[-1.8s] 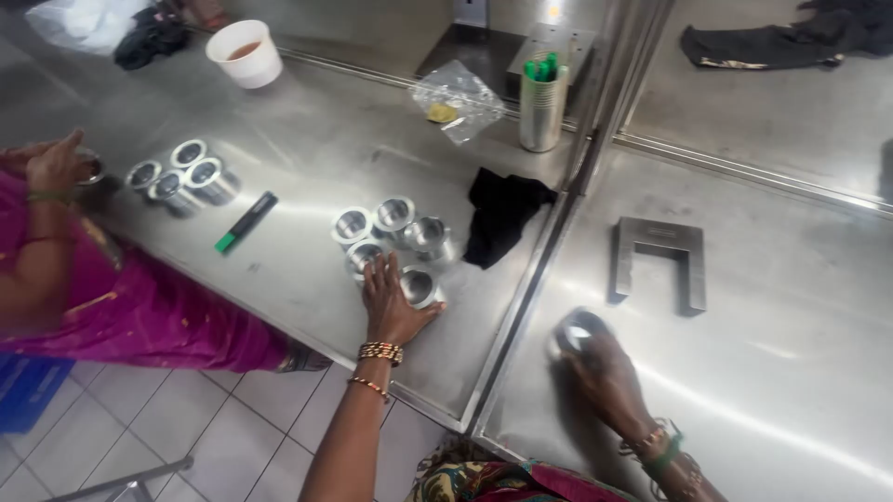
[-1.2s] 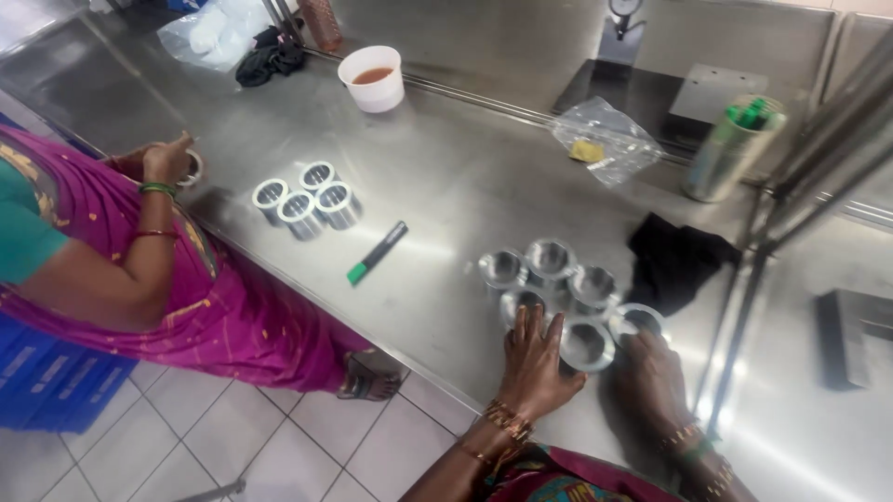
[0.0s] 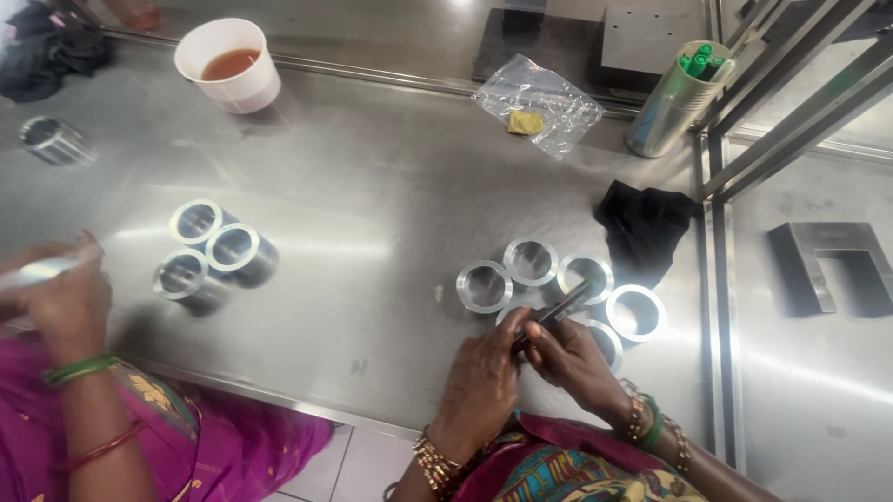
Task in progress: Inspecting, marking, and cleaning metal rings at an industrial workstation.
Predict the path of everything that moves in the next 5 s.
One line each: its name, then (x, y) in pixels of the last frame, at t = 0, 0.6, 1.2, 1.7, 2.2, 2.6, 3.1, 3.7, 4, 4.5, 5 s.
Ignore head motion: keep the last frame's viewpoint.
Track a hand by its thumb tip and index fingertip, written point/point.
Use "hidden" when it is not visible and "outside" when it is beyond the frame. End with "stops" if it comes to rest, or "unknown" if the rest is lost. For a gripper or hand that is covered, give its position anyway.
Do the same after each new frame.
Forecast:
black marker with green cap: (558, 310) (512, 331) (486, 240) (476, 243) (553, 209) (540, 211) (535, 279) (607, 238) (603, 235) (652, 257) (640, 307)
left hand: (519, 357)/(522, 309) (503, 377)/(492, 326) (389, 357)/(380, 354) (384, 357)/(380, 357) (388, 353)/(380, 354) (386, 354)/(379, 356) (385, 354)/(377, 354) (386, 358)/(379, 359) (387, 359)/(380, 362) (388, 359)/(380, 358) (291, 292)/(284, 284)
right hand: (535, 333)/(521, 332) (484, 347)/(487, 352) (462, 251)/(474, 257) (455, 251)/(467, 256) (532, 211)/(545, 232) (518, 216)/(525, 230) (510, 284)/(514, 283) (572, 237)/(571, 251) (577, 232)/(579, 252) (613, 255)/(610, 269) (601, 301)/(601, 312)

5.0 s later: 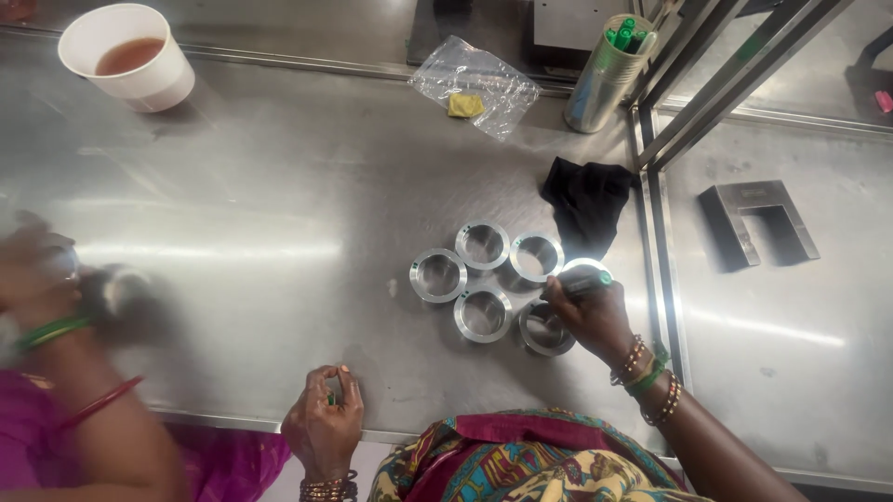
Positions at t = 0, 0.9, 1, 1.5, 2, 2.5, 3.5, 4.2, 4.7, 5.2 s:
black marker with green cap: (583, 284) (619, 243) (626, 234) (488, 304) (463, 363) (433, 451) (355, 395) (263, 253) stops
small maroon cloth: (368, 143) (368, 143) (368, 143) (368, 143) (368, 143) (368, 143) (368, 143) (367, 150) (295, 85) (123, 31)
left hand: (218, 307)/(208, 299) (338, 366)/(330, 368) (346, 371)/(332, 370) (393, 326)/(448, 282) (404, 405)/(461, 350) (393, 458)/(357, 427) (185, 452)/(127, 442) (54, 401)/(14, 404) (143, 362)/(133, 362) outside
right hand: (546, 282)/(547, 292) (594, 237)/(593, 254) (591, 238)/(593, 256) (437, 319)/(433, 311) (416, 386)/(409, 373) (456, 454)/(434, 417) (388, 408)/(380, 392) (382, 164)/(376, 136) (313, 63)/(309, 68) (134, 41)/(124, 29)

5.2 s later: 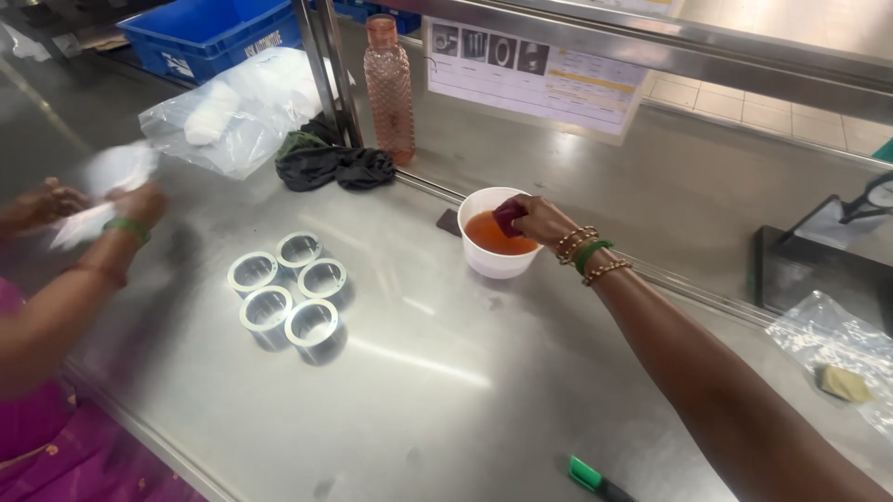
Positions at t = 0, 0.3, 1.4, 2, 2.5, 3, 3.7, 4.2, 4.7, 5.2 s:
black marker with green cap: (603, 484) (603, 484) (603, 484) (603, 484) outside outside outside stops
small maroon cloth: (511, 216) (496, 217) (508, 195) (749, 267) outside outside outside outside outside outside
left hand: (55, 171)/(60, 138) (90, 239)/(93, 225) (215, 340)/(230, 281) (290, 461)/(264, 455) outside/(553, 430) outside outside outside outside outside
right hand: (512, 223)/(503, 211) (503, 218)/(501, 206) (515, 198)/(519, 191) (776, 267)/(764, 255) outside outside outside outside outside outside

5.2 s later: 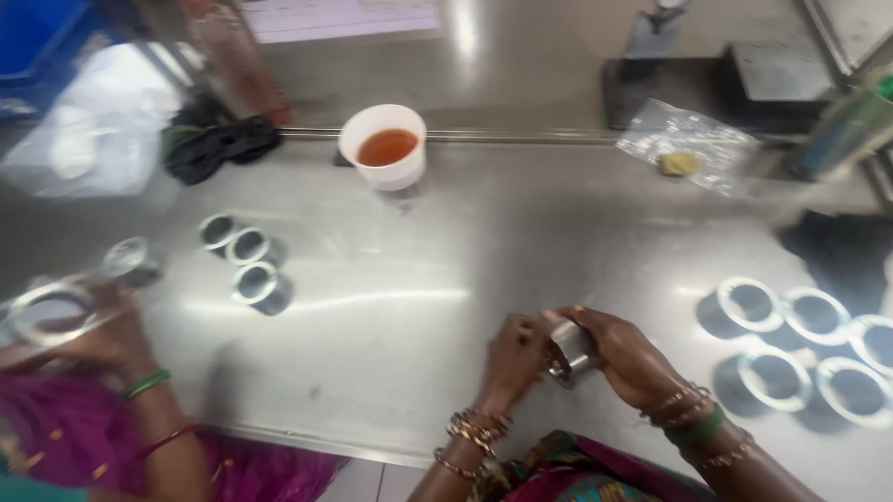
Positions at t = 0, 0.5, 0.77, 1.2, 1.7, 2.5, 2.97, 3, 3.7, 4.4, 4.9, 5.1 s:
small maroon cloth: (714, 342) (765, 332) (855, 366) (826, 360) hidden hidden (866, 353) (890, 363) hidden hidden (744, 333) outside
shiny metal ring: (569, 349) (397, 281) (346, 267) stops
shiny metal ring: (745, 307) (745, 307) (745, 307) (730, 309) (639, 355) (565, 344) (380, 318) stops
shiny metal ring: (770, 379) (770, 379) (770, 379) (770, 379) (770, 379) (770, 379) (770, 379) (770, 379) (775, 396) (649, 358) (505, 298) (437, 258)
left hand: (548, 333)/(541, 340) (409, 291)/(397, 271) (567, 291)/(552, 240) (706, 346)/(702, 295) (601, 337)/(582, 345) (571, 327)/(548, 318) (472, 320)/(442, 287) (500, 314)/(470, 277) (727, 425)/(771, 382) (606, 334)/(598, 358) (511, 312)/(490, 277) (480, 263)/(459, 246)
right hand: (575, 311)/(548, 320) (752, 323)/(744, 325) outside/(851, 340) (858, 350)/(821, 338) (642, 310)/(614, 317) (587, 311)/(567, 311) (888, 349)/(853, 336) outside/(881, 344) (756, 367)/(723, 359) (660, 318)/(627, 322) (768, 315)/(743, 299) outside/(890, 386)

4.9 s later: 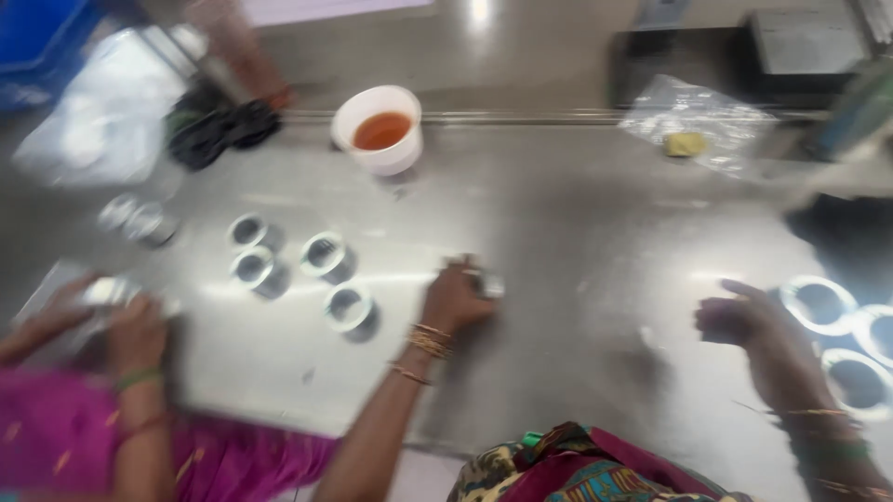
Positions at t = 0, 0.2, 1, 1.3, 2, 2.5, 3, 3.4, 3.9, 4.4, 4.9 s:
small maroon cloth: (721, 321) (887, 382) hidden hidden (758, 314) outside hidden hidden hidden outside outside
shiny metal ring: (816, 305) (816, 305) (767, 335) (645, 341) (464, 302) (396, 303) stops
shiny metal ring: (481, 286) (413, 249) stops
shiny metal ring: (854, 381) (854, 381) (854, 381) (854, 381) (854, 381) (882, 397) (808, 371) (711, 346) (635, 345) (489, 291) (463, 294)
shiny metal ring: (878, 335) (878, 335) (878, 335) (878, 335) (878, 335) (878, 335) (878, 335) (878, 335) (878, 335) (878, 335) (880, 355)
left hand: (494, 299)/(475, 264) (464, 249)/(444, 233) (714, 381)/(746, 334) (612, 322)/(590, 325) (475, 318)/(440, 280) (832, 441)/(804, 359) (721, 389)/(770, 351) (678, 359)/(630, 304) (610, 330)/(589, 320) (532, 294)/(509, 266) (860, 397)/(865, 330)
right hand: (745, 303)/(723, 286) outside/(869, 375) (758, 322)/(722, 318) (651, 298)/(620, 304) (771, 298)/(748, 282) outside (766, 340)/(722, 336) (689, 310)/(648, 313) (632, 309)/(597, 315) outside outside

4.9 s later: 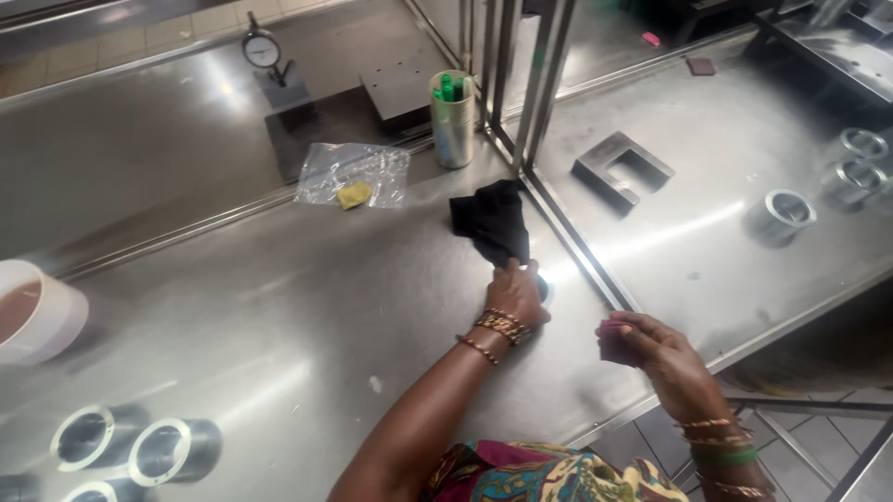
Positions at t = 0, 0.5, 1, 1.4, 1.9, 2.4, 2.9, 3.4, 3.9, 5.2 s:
small maroon cloth: (621, 342) hidden hidden hidden (337, 261) stops
shiny metal ring: (91, 494) (91, 494) (91, 494) (91, 494) (91, 494) (91, 494) outside outside hidden hidden
shiny metal ring: (89, 438) (89, 438) (89, 438) (89, 438) (89, 438) (96, 409) outside outside hidden hidden
shiny metal ring: (170, 452) (170, 452) (170, 452) (170, 452) (170, 452) (128, 451) (0, 456) outside hidden hidden
shiny metal ring: (534, 289) (454, 357) (352, 389) (345, 394) (198, 490) (161, 488) outside outside hidden hidden
left hand: (547, 320)/(533, 268) (480, 382)/(445, 336) (387, 388)/(356, 363) (348, 379)/(345, 373) (234, 483)/(179, 482) (196, 471)/outside (4, 483)/outside (280, 472)/(217, 470) (358, 450)/(331, 435) (591, 360)/(575, 331)
right hand: (626, 327)/(607, 320) (457, 318)/(437, 328) (356, 349)/(350, 358) (349, 356)/(334, 363) (296, 285)/(303, 250) (116, 415)/(116, 370) outside (320, 376)/(318, 349) (428, 395)/(425, 359) (755, 280)/(769, 258)

